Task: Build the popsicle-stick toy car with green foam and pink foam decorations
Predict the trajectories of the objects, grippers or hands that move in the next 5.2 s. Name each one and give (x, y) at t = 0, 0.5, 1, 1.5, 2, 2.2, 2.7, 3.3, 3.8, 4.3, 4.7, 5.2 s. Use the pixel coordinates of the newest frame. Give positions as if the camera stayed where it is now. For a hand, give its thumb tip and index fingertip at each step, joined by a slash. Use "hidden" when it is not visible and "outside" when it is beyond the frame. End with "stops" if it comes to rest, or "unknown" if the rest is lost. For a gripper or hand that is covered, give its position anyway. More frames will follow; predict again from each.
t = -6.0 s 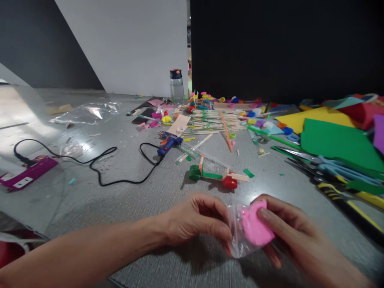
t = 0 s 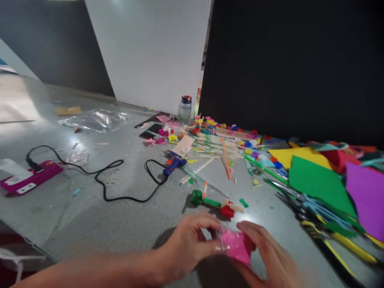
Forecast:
small clear plastic bag of pink clay: (235, 245) (236, 250) (236, 258) (233, 256) (245, 267) (242, 261) (260, 251) (268, 215) (272, 222) stops
piece of pink foam clay: hidden hidden hidden hidden (227, 248) (225, 244) (222, 231) (225, 244) (238, 251) (241, 251) (235, 253) (236, 250)
left hand: (231, 254)/(226, 241) (236, 259)/(235, 243) (234, 262)/(229, 256) (235, 259)/(229, 255) (233, 261)/(232, 255) (239, 266)/(231, 252) (230, 240)/(220, 236) (226, 228)/(221, 240) (230, 233)/(236, 244) (243, 255)/(233, 233) (245, 266)/(235, 250) (244, 255)/(237, 251)
right hand: (244, 255)/(240, 233) (249, 261)/(239, 244) (246, 261)/(236, 254) (243, 262)/(232, 248) (245, 259)/(236, 259) (244, 260)/(233, 254) (259, 246)/(253, 245) (273, 214)/(271, 207) (245, 269)/(241, 244) (249, 257)/(239, 254) (243, 260)/(238, 262) (242, 257)/(236, 255)

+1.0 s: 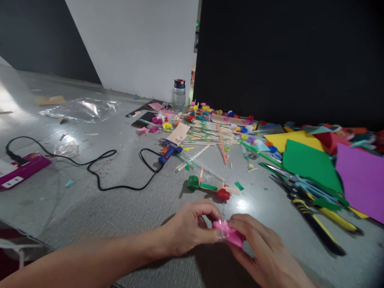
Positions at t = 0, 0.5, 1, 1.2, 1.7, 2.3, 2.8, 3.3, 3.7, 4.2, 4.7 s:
small clear plastic bag of pink clay: (229, 234) (226, 232) (237, 240) (234, 235) (251, 226) (259, 194) (263, 200) stops
piece of pink foam clay: hidden hidden (220, 226) (219, 222) (215, 211) (218, 222) (230, 227) (233, 228) (228, 230) (229, 227) (229, 233)
left hand: (227, 237)/(223, 232) (228, 235)/(222, 232) (226, 236)/(225, 232) (232, 240)/(225, 229) (223, 218)/(214, 216) (220, 208)/(214, 219) (223, 211)/(229, 221) (235, 231)/(226, 213) (237, 239)/(228, 227) (236, 230)/(230, 228) (236, 242)/(228, 236)
right hand: (238, 236)/(229, 230) (235, 236)/(225, 226) (237, 234)/(229, 235) (236, 235)/(226, 231) (251, 222)/(244, 222) (265, 193)/(263, 187) (236, 242)/(234, 221) (241, 232)/(231, 230) (235, 235)/(230, 237) (234, 232)/(229, 231) (234, 233)/(233, 242)

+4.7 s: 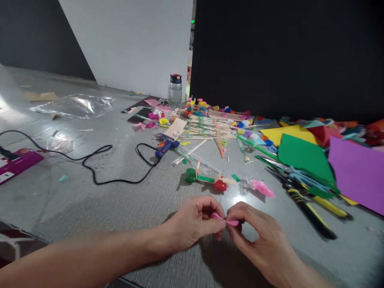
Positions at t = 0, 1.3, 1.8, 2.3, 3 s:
small clear plastic bag of pink clay: (257, 187) (266, 189) (266, 200) (260, 205) (256, 219)
piece of pink foam clay: (226, 220) (265, 180) (268, 188) (261, 195) (257, 202)
left hand: (232, 228)/(225, 223) (249, 228)/(238, 229) (264, 193)/(254, 202) (258, 197)/(250, 198) (266, 202)/(257, 202)
right hand: (231, 220)/(229, 228) (263, 188)/(261, 180) (265, 193)/(264, 189) (261, 197)/(257, 197) (266, 203)/(255, 201)

